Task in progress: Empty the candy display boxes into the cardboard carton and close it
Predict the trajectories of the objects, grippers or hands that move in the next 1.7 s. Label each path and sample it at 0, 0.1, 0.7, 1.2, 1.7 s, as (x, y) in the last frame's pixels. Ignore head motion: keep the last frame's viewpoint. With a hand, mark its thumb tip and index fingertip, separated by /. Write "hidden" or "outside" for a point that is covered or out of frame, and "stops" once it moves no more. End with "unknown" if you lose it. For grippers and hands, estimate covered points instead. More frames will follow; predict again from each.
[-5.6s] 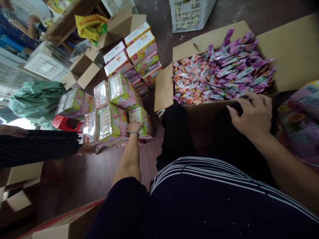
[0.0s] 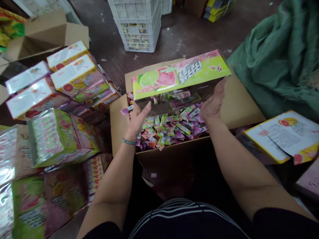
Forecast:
green guava candy display box: (180, 83) (175, 81) (169, 72) (88, 61) (65, 79)
left hand: (148, 105)/(148, 93) (141, 100)/(142, 90) (134, 93)/(147, 89) (88, 103)/(114, 97) (67, 120)/(96, 114)

